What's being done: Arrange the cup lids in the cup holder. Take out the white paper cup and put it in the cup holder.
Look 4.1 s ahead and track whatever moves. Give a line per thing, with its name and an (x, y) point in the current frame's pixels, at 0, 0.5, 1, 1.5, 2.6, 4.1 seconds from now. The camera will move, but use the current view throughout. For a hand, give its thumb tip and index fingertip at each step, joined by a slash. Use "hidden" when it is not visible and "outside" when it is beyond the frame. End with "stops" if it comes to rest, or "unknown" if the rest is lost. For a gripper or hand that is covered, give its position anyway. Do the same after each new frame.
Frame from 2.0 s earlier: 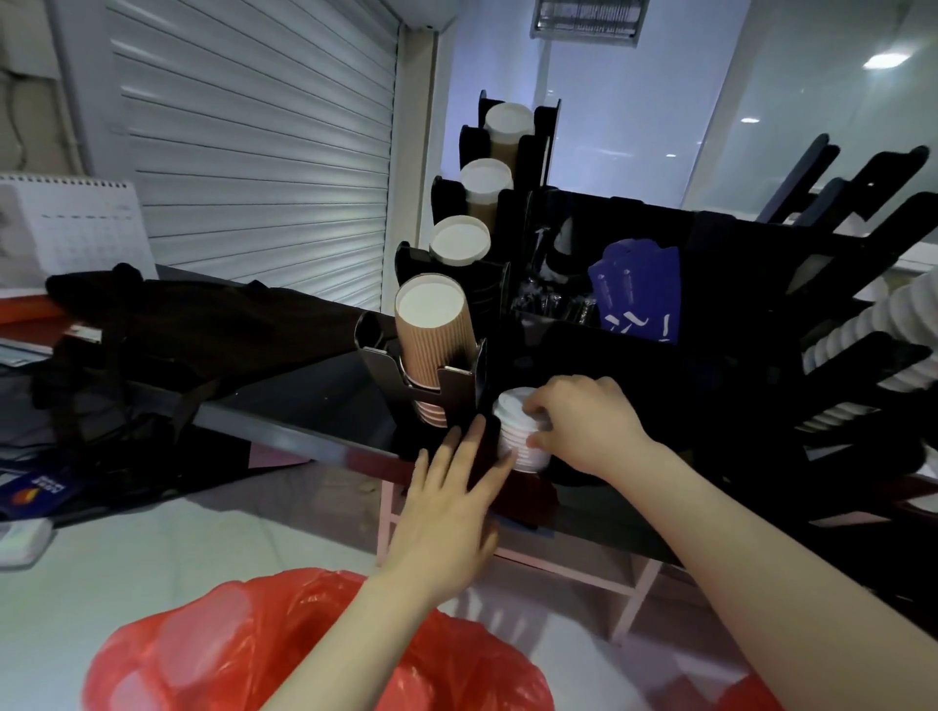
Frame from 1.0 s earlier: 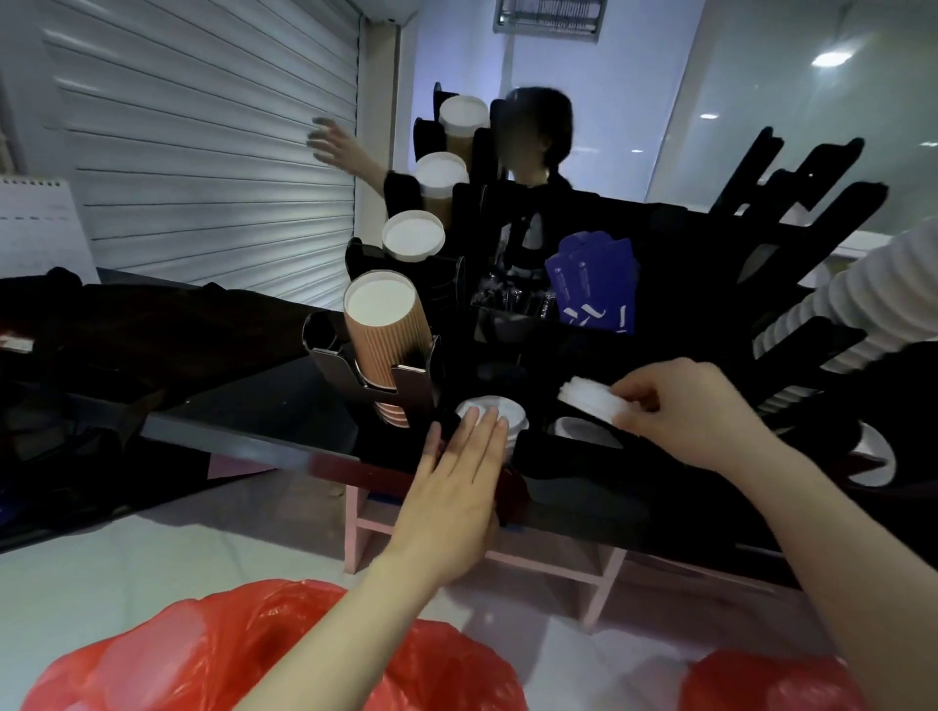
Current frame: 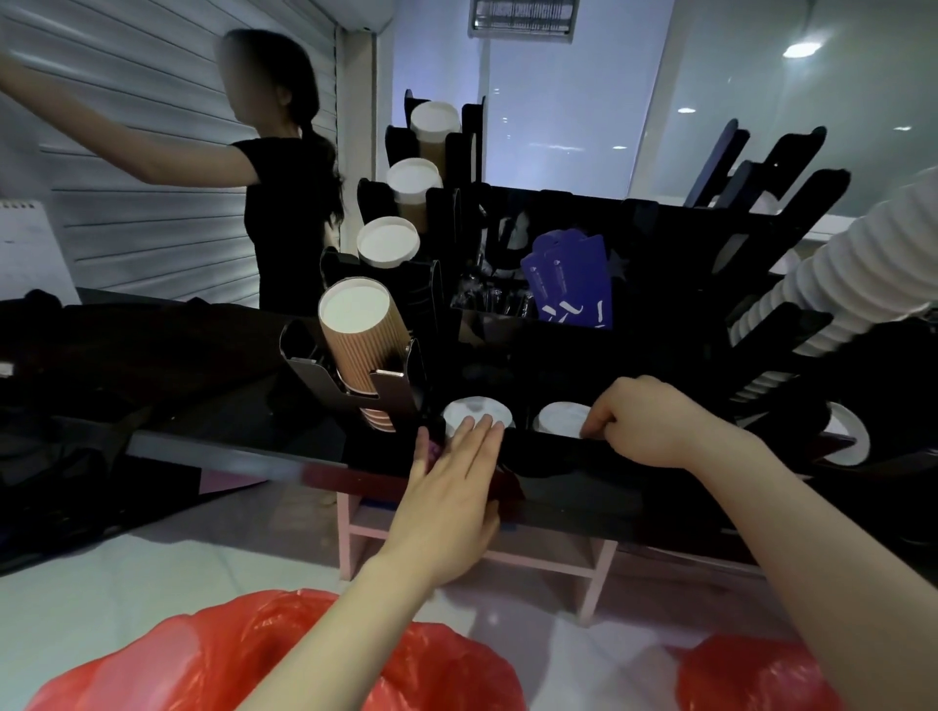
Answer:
left hand: (495, 492)/(496, 411) (495, 495)/(503, 406) (613, 595)/(624, 499) (897, 500)/(889, 403) (911, 298)/(897, 214) (905, 432)/(899, 334)
right hand: (608, 420)/(574, 433) (661, 430)/(621, 417) (845, 624)/(799, 580) outside outside outside

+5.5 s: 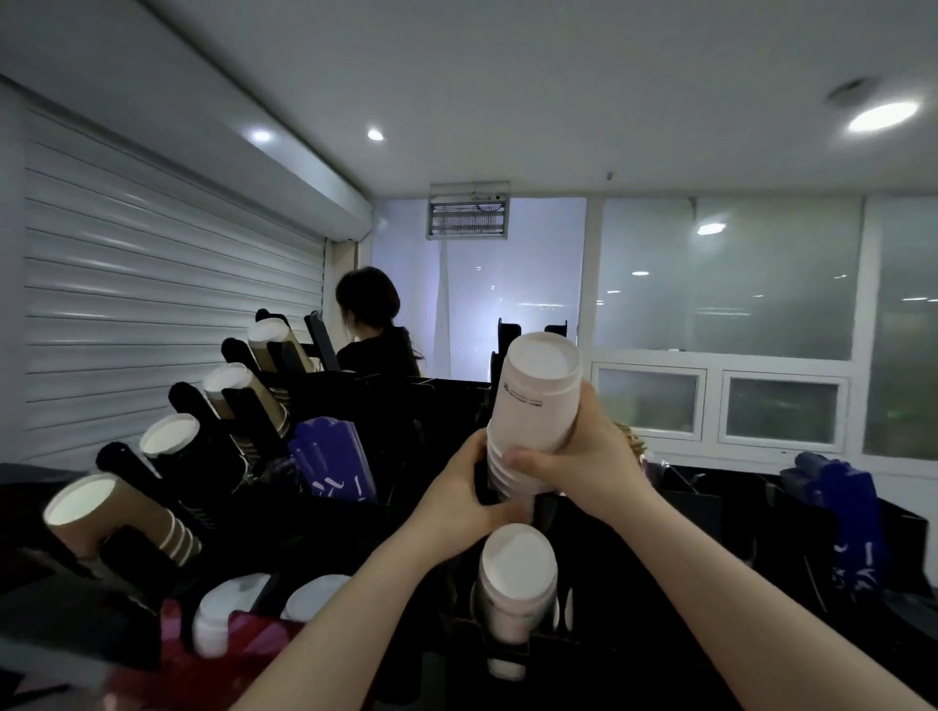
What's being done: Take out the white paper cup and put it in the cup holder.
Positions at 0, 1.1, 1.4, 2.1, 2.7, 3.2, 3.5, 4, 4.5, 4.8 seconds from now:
stack of white paper cups: (533, 410) (524, 413) (528, 410) (561, 260) (554, 310) (536, 356) (527, 382) (537, 391) stops
left hand: (535, 510)/(510, 432) (532, 506)/(513, 462) (534, 514)/(513, 466) (559, 372)/(508, 273) (513, 368)/(489, 327) (493, 397)/(490, 354) (492, 397)/(484, 358) (479, 389)/(475, 361) (483, 434)/(501, 485) (492, 431)/(510, 494)
right hand: (504, 460)/(541, 382) (517, 465)/(513, 400) (512, 461)/(523, 390) (511, 314)/(556, 246) (559, 293)/(588, 248) (525, 372)/(543, 327) (516, 408)/(517, 363) (555, 376)/(540, 357) (555, 476)/(554, 503) (571, 456)/(557, 496)

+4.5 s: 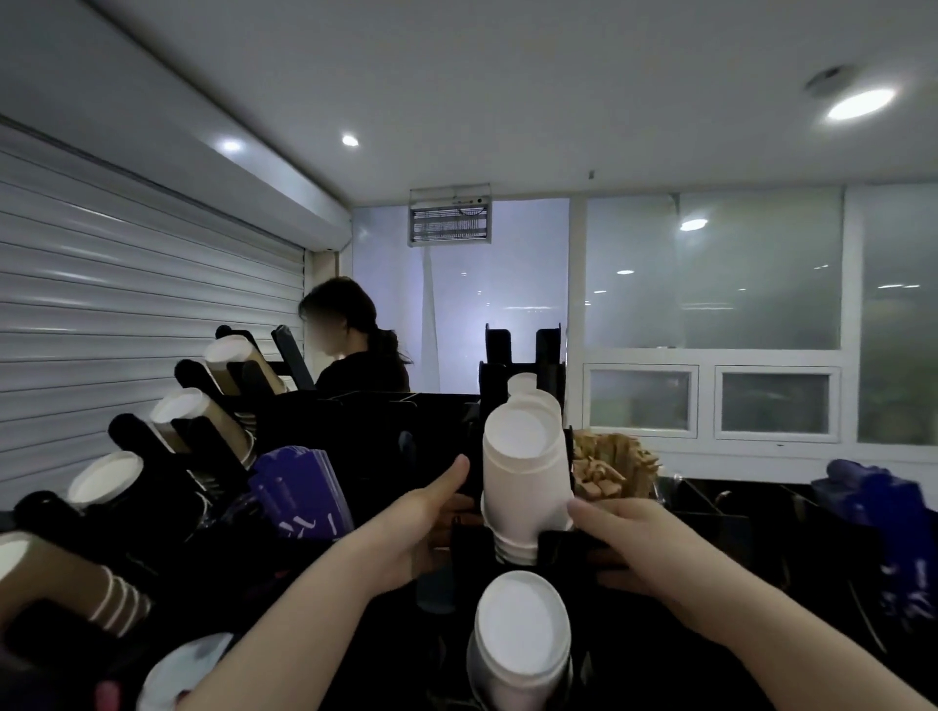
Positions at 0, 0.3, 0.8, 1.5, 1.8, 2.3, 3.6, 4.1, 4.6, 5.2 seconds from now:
short stack of white paper cups: (525, 466) (526, 463) (521, 449) (553, 334) (575, 274) (528, 335) (526, 364) stops
white paper cup: hidden hidden hidden (523, 493) (523, 493) (523, 493) (523, 493) (522, 490) (514, 438) (600, 291)
left hand: (472, 460)/(496, 515) (483, 456)/(507, 528) (487, 439)/(499, 537) (491, 318)/(522, 350) (495, 349)/(516, 329) (503, 419)/(479, 375) (490, 478)/(508, 522) (486, 468)/(503, 528) (471, 398)/(513, 462) (513, 369)/(513, 353)
right hand: (559, 507)/(559, 536) (576, 480)/(561, 527) (563, 451)/(547, 496) (585, 379)/(568, 311) (559, 291)/(612, 214) (519, 333)/(540, 282) (581, 515)/(567, 537) (570, 521)/(565, 539) (552, 495)/(539, 501) (584, 308)/(644, 245)

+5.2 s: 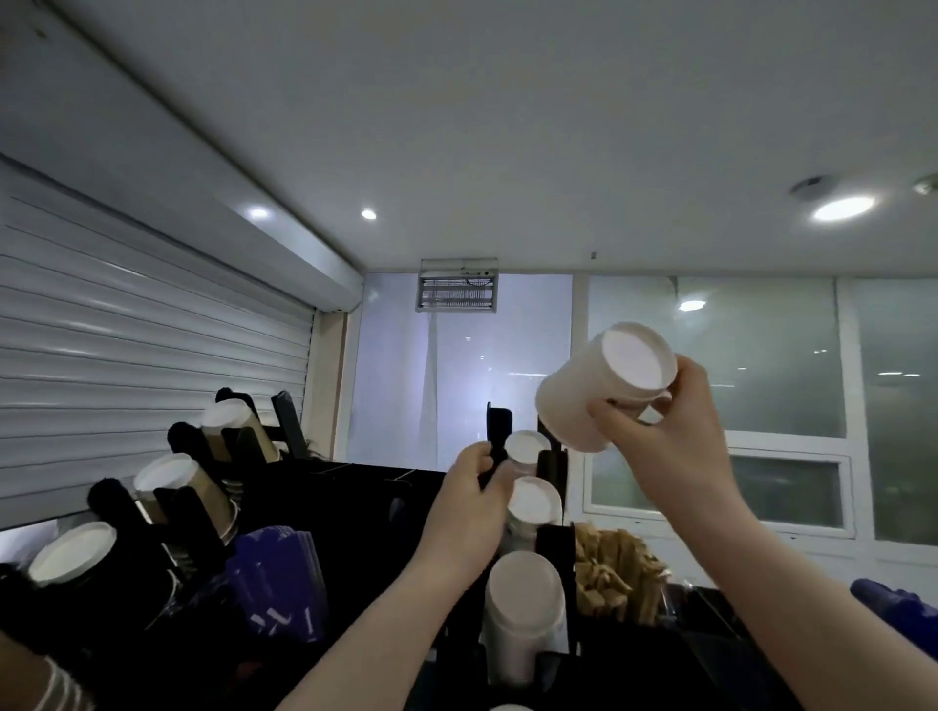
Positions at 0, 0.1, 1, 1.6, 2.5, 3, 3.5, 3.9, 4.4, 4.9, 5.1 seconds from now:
white paper cup: (604, 387) (604, 384) (523, 423) (523, 445) stops
white paper cup: (525, 608) (525, 608) (525, 608) (525, 608) (525, 608) (525, 608) (525, 608) (524, 618) (514, 603) (538, 574) (548, 555)
left hand: (513, 458)/(514, 440) (550, 498)/(509, 456) (554, 526)/(504, 460) (552, 525)/(504, 464) (453, 562)/(447, 503) (489, 573)/(495, 599) (501, 551)/(512, 603) (505, 569)/(496, 634) (484, 549)/(490, 634) (503, 514)/(529, 537) (499, 477)/(532, 515)
right hand: (588, 403)/(646, 344) (593, 383)/(656, 320) (522, 435)/(534, 378) (541, 442)/(522, 444) (487, 654)/(469, 544) (559, 590)/(558, 646) (555, 617)/(551, 657) (557, 614)/(546, 648) (554, 613)/(539, 640) (569, 597)/(550, 593) (562, 623)/(585, 517)

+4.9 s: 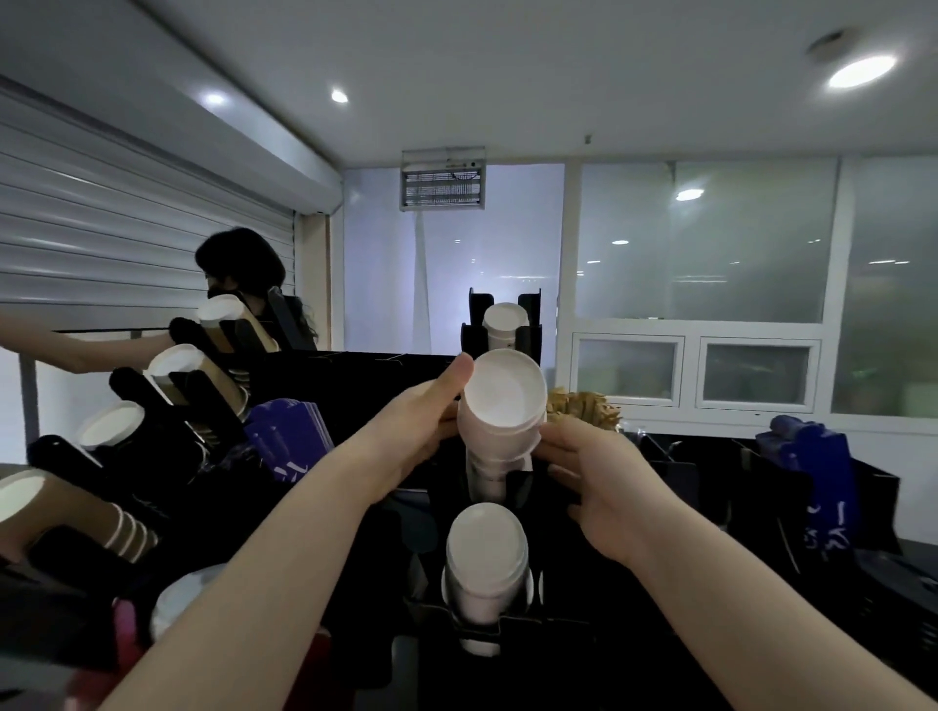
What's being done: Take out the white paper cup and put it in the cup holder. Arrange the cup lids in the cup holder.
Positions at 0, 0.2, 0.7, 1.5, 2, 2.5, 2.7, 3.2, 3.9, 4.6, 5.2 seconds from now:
white paper cup: (503, 405) (505, 378) (563, 359) (496, 368) stops
stack of black lids: hidden (914, 598) (914, 598) (914, 598) (914, 598) (914, 598) (914, 598) (914, 598) (914, 598) (890, 586) (906, 577)
left hand: (473, 360)/(501, 388) (467, 325)/(499, 363) (422, 389)/(441, 376) (423, 449)/(425, 405) (415, 461)/(422, 421) (410, 468)/(413, 424) (401, 477)/(403, 426) (358, 555)/(365, 480) (685, 675)/(698, 590) (738, 603)/(675, 526) (740, 610)/(678, 530)
right hand: (533, 430)/(519, 431) (519, 435)/(545, 365) (537, 364)/(595, 291) (487, 376)/(505, 331) (476, 475)/(458, 428) (474, 466)/(469, 404) (446, 511)/(447, 430) (464, 573)/(465, 496) outside/(806, 666) (885, 633)/(836, 530) (903, 614)/(849, 515)

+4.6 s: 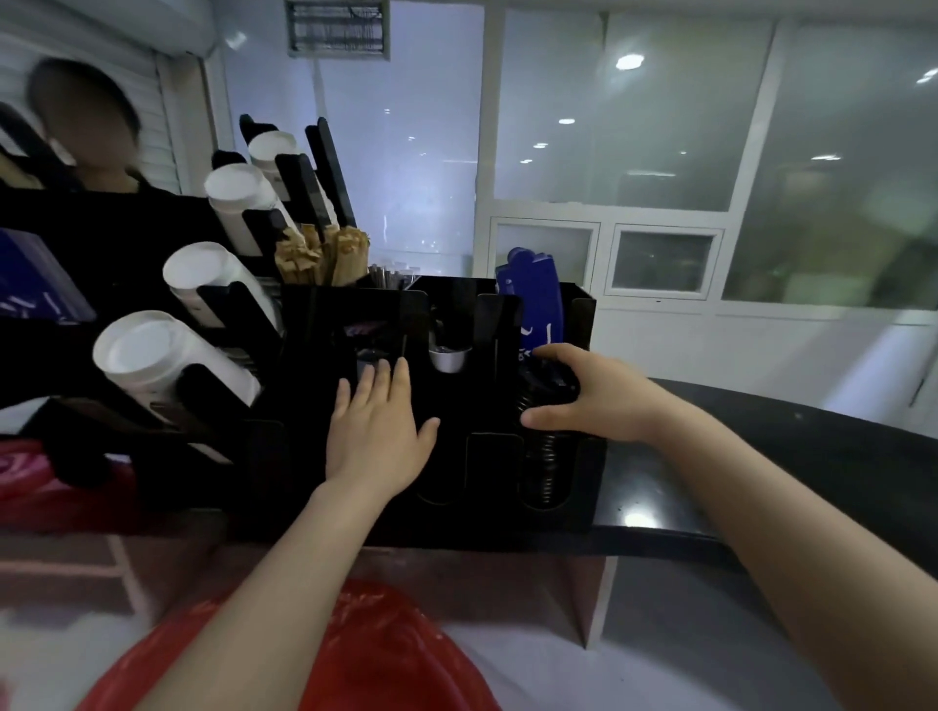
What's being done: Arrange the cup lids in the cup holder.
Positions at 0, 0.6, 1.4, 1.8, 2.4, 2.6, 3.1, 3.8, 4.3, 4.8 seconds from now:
stack of black lids: (547, 384) (550, 373) (426, 360) (425, 387) (442, 436) hidden hidden hidden (444, 464) (444, 464)
left hand: (434, 406)/(394, 347) (434, 412)/(398, 351) (336, 463)/(317, 390) (337, 486)/(326, 417) (344, 471)/(344, 400) (376, 480)/(371, 399) (371, 488)/(368, 402) (376, 489)/(369, 406) (340, 671)/(344, 570) outside/(359, 633)
right hand: (520, 415)/(531, 345) (535, 399)/(526, 327) (406, 398)/(414, 312) (408, 430)/(425, 353) (417, 474)/(431, 403) (415, 479)/(432, 412) (433, 473)/(443, 455) (419, 526)/(428, 450) outside outside/(385, 690)

